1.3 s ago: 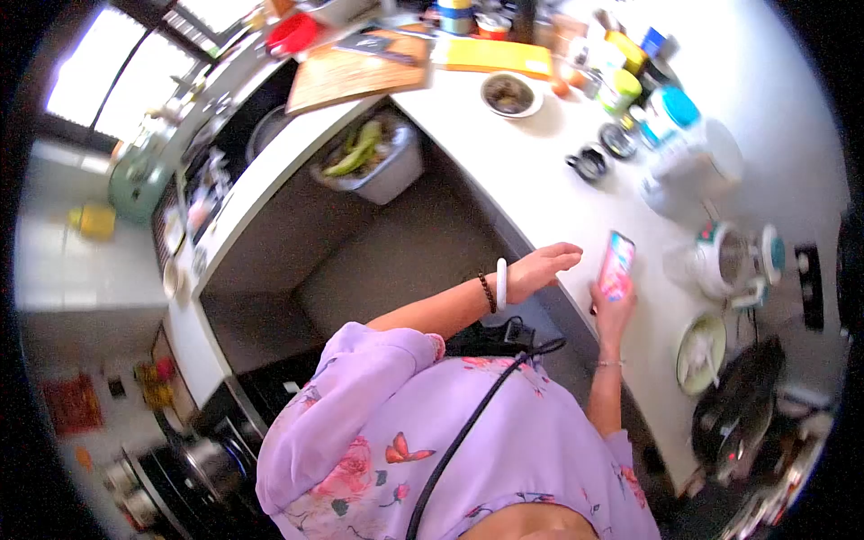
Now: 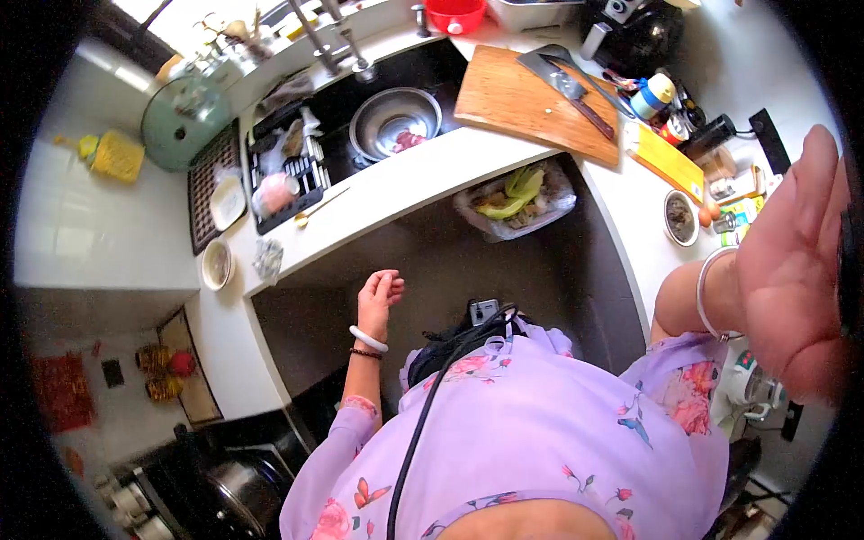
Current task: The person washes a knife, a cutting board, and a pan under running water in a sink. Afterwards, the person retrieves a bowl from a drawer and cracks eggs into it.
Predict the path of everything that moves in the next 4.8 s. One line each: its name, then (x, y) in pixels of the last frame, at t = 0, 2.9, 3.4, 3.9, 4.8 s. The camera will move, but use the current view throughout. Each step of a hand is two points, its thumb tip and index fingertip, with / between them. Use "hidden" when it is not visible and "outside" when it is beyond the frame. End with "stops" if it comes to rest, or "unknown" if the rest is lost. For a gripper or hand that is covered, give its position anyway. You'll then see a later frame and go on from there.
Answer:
cleaver with dark wooden handle: (564, 89) (564, 89) (564, 89) (564, 89) (496, 81)

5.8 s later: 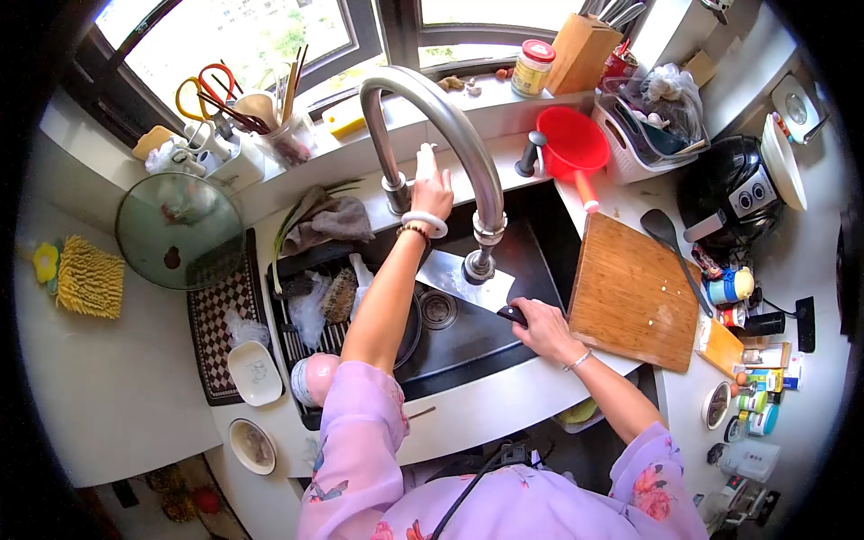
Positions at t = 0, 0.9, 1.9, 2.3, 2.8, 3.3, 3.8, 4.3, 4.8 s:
cleaver with dark wooden handle: (475, 286) (477, 272) (492, 308) (590, 341) (694, 385) (681, 355) stops
wooden cutting board: (635, 290) (635, 290) (635, 290) (635, 290) (628, 304) (578, 313) (549, 313) (518, 317) (471, 319)
dark gray spatula: (678, 252) (678, 252) (678, 252) (678, 252) (678, 252) (678, 252) (678, 252) (653, 260) (657, 273)
left hand: (445, 180)/(434, 155) (501, 299)/(508, 272) (472, 298)/(470, 271) (499, 306)/(492, 298) (585, 304)/(576, 305) (511, 326)/(507, 324) (472, 326)/(473, 326) (429, 334)/(434, 332) (389, 348)/(397, 340)
right hand: (517, 323)/(517, 305) (518, 324)/(520, 307) (520, 327)/(520, 338) (623, 397)/(628, 383) (689, 426)/(696, 422) (685, 398)/(693, 391) (653, 321)/(654, 322) (647, 303)/(660, 297) (564, 303)/(555, 312)

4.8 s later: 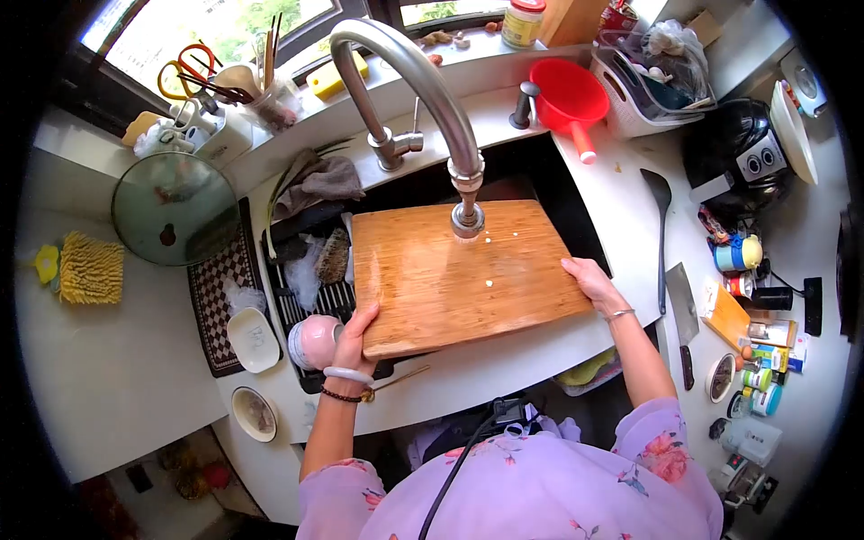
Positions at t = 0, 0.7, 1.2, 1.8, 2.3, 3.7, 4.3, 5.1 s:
wooden cutting board: (466, 275) (413, 262) (417, 262) (410, 271) (387, 277) (542, 338) (564, 318) (609, 268)
dark gray spatula: (661, 232) (661, 232) (661, 232) (661, 232) (661, 232) (679, 229) (711, 274) (687, 295)
left hand: (378, 305)/(387, 297) (397, 311)/(388, 290) (387, 307)/(383, 290) (377, 325)/(375, 308) (360, 345)/(355, 319) (433, 419)/(440, 391) (469, 413)/(474, 381) (521, 301)/(526, 287)
right hand: (562, 259)/(553, 268) (450, 226)/(453, 198) (429, 288)/(423, 249) (472, 247)/(475, 233) (447, 235)/(451, 219) (673, 271)/(678, 266) (694, 323)/(698, 321) (689, 339)/(697, 341)

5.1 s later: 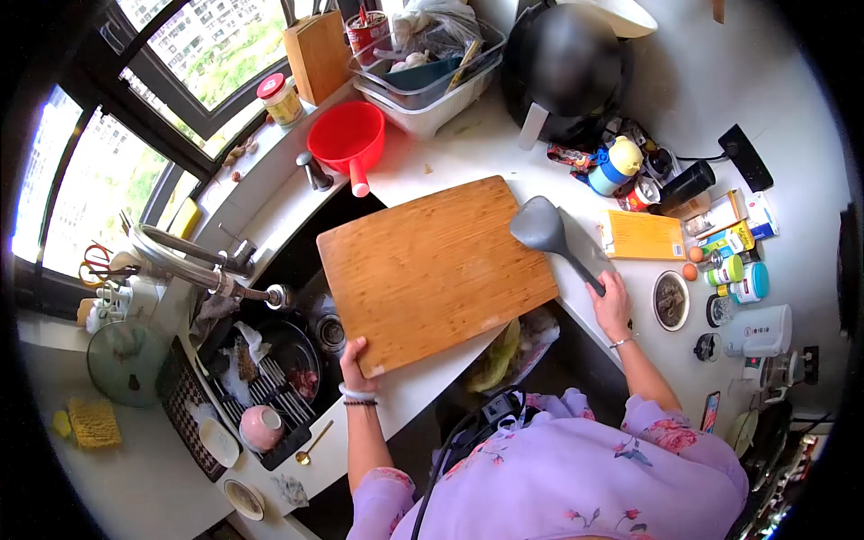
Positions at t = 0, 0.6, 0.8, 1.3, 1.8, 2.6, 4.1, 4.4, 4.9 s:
wooden cutting board: (439, 273) (464, 242) (456, 240) stops
dark gray spatula: (560, 247) (527, 210) (489, 217) (498, 222) stops
round steel pan: (286, 358) (286, 358) (286, 358) (286, 358) (305, 351) (327, 315) stops
raw meat pieces: (302, 382) (302, 382) (302, 382) (302, 382) (302, 382) (351, 328) (315, 301) (324, 291) (334, 308)
left hand: (359, 343)/(366, 327) (404, 290)/(401, 289) (384, 307)/(370, 303) (319, 442)/(317, 435) (286, 453)/(283, 444) (334, 344)/(331, 329) (307, 289)/(308, 283) (303, 279)/(316, 280) (290, 305)/(298, 292)
right hand: (588, 289)/(600, 286) (554, 251)/(569, 252) (524, 249)/(537, 248) (354, 326)/(353, 318) (324, 342)/(333, 342) (337, 307)/(337, 301) (267, 242)/(259, 234) (306, 281)/(308, 273) (296, 303)/(295, 296)

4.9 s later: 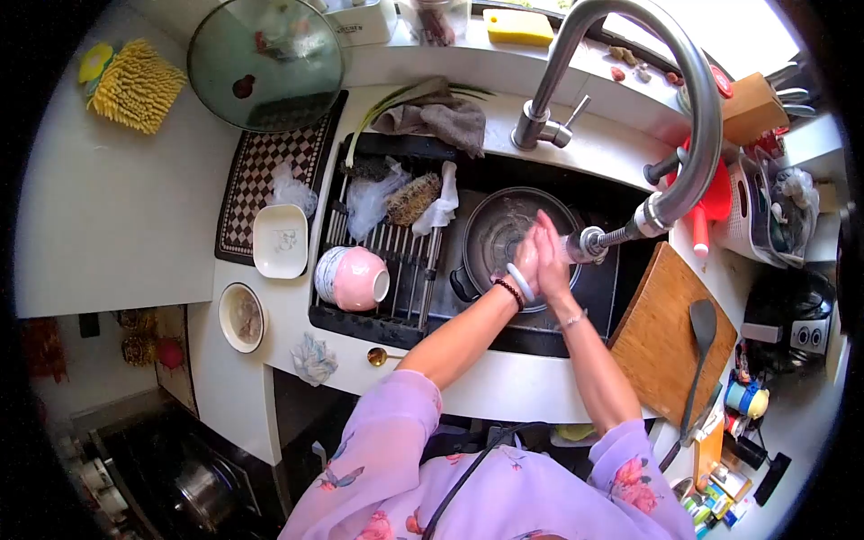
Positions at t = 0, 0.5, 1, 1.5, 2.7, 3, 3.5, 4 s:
raw meat pieces: (549, 262) (528, 269) (511, 275) (546, 263) hidden hidden (540, 237) (551, 242)
left hand: (533, 222)/(553, 223) (513, 213)/(535, 214) (512, 266)/(500, 242) (547, 249)/(552, 253) (550, 226)/(566, 228) (533, 226)/(552, 225) (524, 217)/(554, 218) (545, 211)/(557, 214)
right hand: (541, 228)/(538, 216) (529, 238)/(526, 229) (574, 225)/(562, 226) (571, 236)/(569, 230) (549, 229)/(551, 225) (534, 236)/(534, 218) (555, 215)/(544, 214) (558, 224)/(554, 204)

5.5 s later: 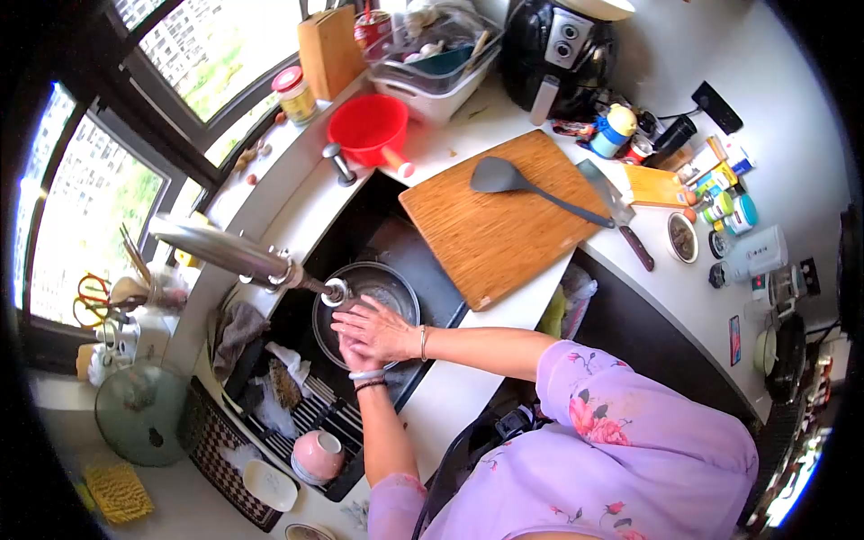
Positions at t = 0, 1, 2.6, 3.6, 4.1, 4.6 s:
dark gray spatula: (535, 190) (543, 168) (459, 409) (485, 456) (498, 445) (498, 445)
left hand: (336, 325)/(345, 309) (466, 228)/(476, 239) outside (499, 475)/(473, 469) (500, 516)/(488, 510) (503, 503)/(493, 495)
right hand: (353, 347)/(335, 326) (594, 206)/(592, 203) (459, 429)/(479, 417) (466, 422)/(448, 424) (483, 480)/(457, 483) (559, 418)/(548, 416)

